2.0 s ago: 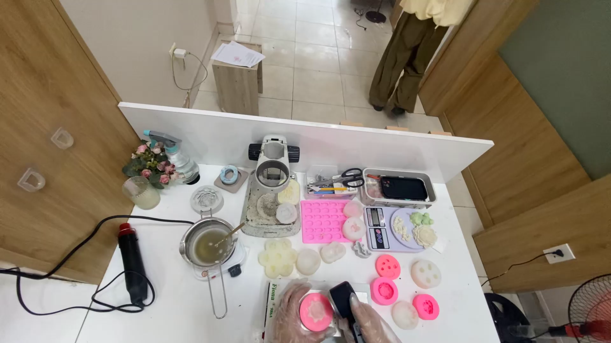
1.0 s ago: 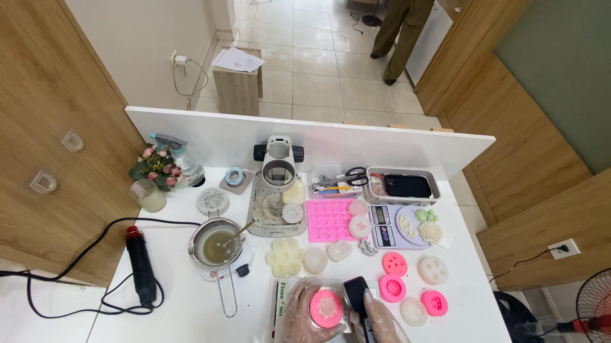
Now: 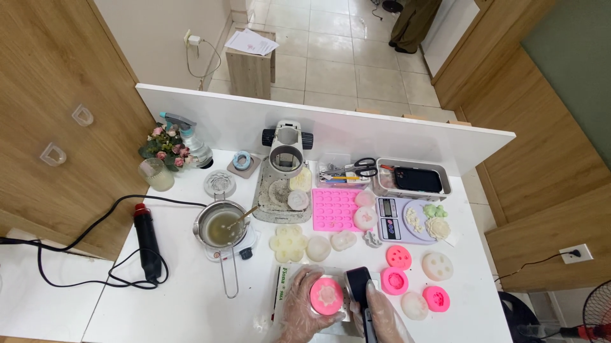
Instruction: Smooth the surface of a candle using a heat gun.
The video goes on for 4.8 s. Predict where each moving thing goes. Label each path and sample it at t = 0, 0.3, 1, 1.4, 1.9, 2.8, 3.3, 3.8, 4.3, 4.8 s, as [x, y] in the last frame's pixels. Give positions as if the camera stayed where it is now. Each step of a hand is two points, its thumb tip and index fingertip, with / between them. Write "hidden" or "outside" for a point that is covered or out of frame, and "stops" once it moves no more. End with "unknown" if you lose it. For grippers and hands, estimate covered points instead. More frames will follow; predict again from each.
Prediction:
black handheld mini fan: [363, 296] [364, 297] [368, 311] stops

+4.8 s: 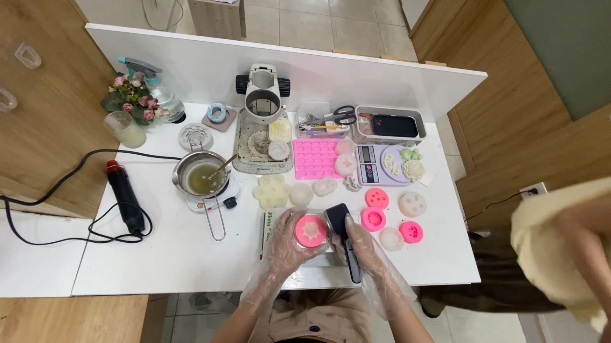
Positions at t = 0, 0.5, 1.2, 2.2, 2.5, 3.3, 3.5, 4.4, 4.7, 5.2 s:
black handheld mini fan: [346, 237] [346, 236] [349, 235] [378, 192] [385, 159] [342, 234] stops
left hand: [325, 247]/[301, 212] [325, 249]/[301, 211] [327, 248]/[304, 210] [301, 240]/[287, 185] [246, 124]/[269, 112] [329, 249]/[302, 210] [329, 248]/[301, 212] [328, 247]/[305, 214] [317, 237]/[309, 209] [321, 237]/[303, 206]
right hand: [351, 218]/[336, 239] [354, 216]/[340, 240] [357, 214]/[343, 238] [401, 164]/[376, 188] [410, 141]/[384, 159] [336, 221]/[338, 240] [344, 216]/[338, 239] [348, 217]/[338, 238] [347, 221]/[340, 242] [346, 222]/[338, 242]

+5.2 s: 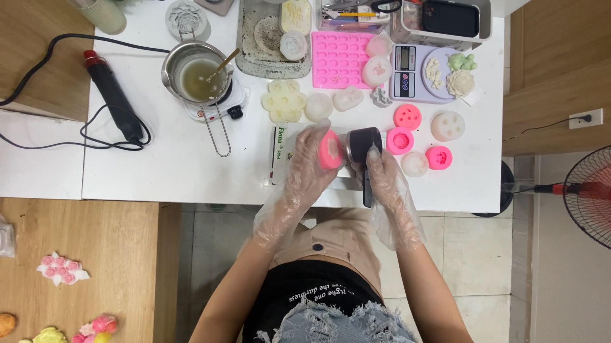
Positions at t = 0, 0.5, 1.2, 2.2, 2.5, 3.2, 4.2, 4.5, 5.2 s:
round pink silicone mold with wax flower: [330, 150] [333, 147] [334, 150] [334, 151] [334, 150] [336, 151] [330, 148] [317, 150] [316, 155]
black handheld mini fan: [366, 161] [364, 161] [364, 162] [363, 162] [364, 162] [357, 162] [353, 159] [347, 164] [345, 171]
left hand: [339, 162]/[323, 124] [341, 156]/[328, 124] [341, 164]/[332, 125] [340, 162]/[328, 123] [342, 161]/[328, 124] [340, 165]/[328, 127] [333, 160]/[314, 117] [316, 136]/[313, 120] [297, 130]/[306, 125]
right hand: [373, 149]/[358, 168] [372, 149]/[357, 165] [371, 148]/[356, 165] [368, 152]/[354, 166] [370, 150]/[354, 165] [364, 150]/[349, 163] [358, 145]/[342, 162] [353, 145]/[339, 166] [348, 153]/[338, 171]

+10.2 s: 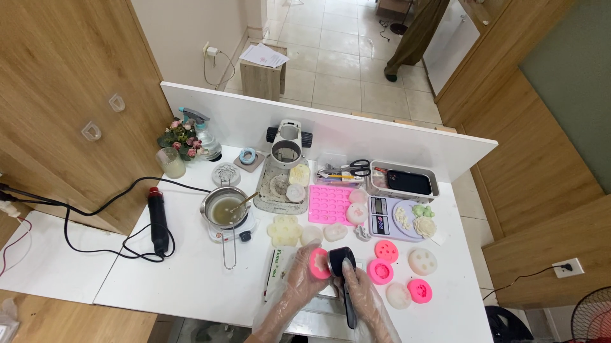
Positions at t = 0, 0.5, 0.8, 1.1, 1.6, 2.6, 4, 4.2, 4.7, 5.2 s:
left hand: [313, 243]/[319, 246] [312, 247]/[317, 244] [312, 246]/[315, 244] [312, 243]/[317, 244] [313, 244]/[319, 243] [340, 277]/[326, 246] [317, 258]/[326, 251] [317, 260]/[326, 250] [313, 255]/[327, 252] [313, 255]/[326, 251]
right hand: [347, 262]/[339, 284] [347, 262]/[340, 284] [347, 261]/[340, 283] [350, 261]/[341, 282] [359, 258]/[347, 277] [359, 261]/[348, 281] stops

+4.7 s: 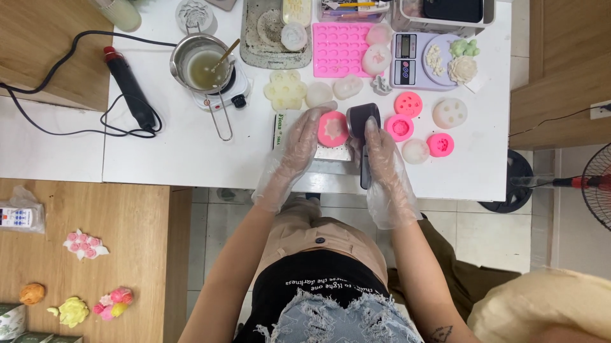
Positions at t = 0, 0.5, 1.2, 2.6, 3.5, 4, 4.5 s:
left hand: [313, 113]/[331, 108] [313, 114]/[330, 108] [317, 112]/[333, 107] [320, 113]/[331, 106] [312, 109]/[329, 102] [312, 109]/[328, 102] [343, 142]/[323, 97]

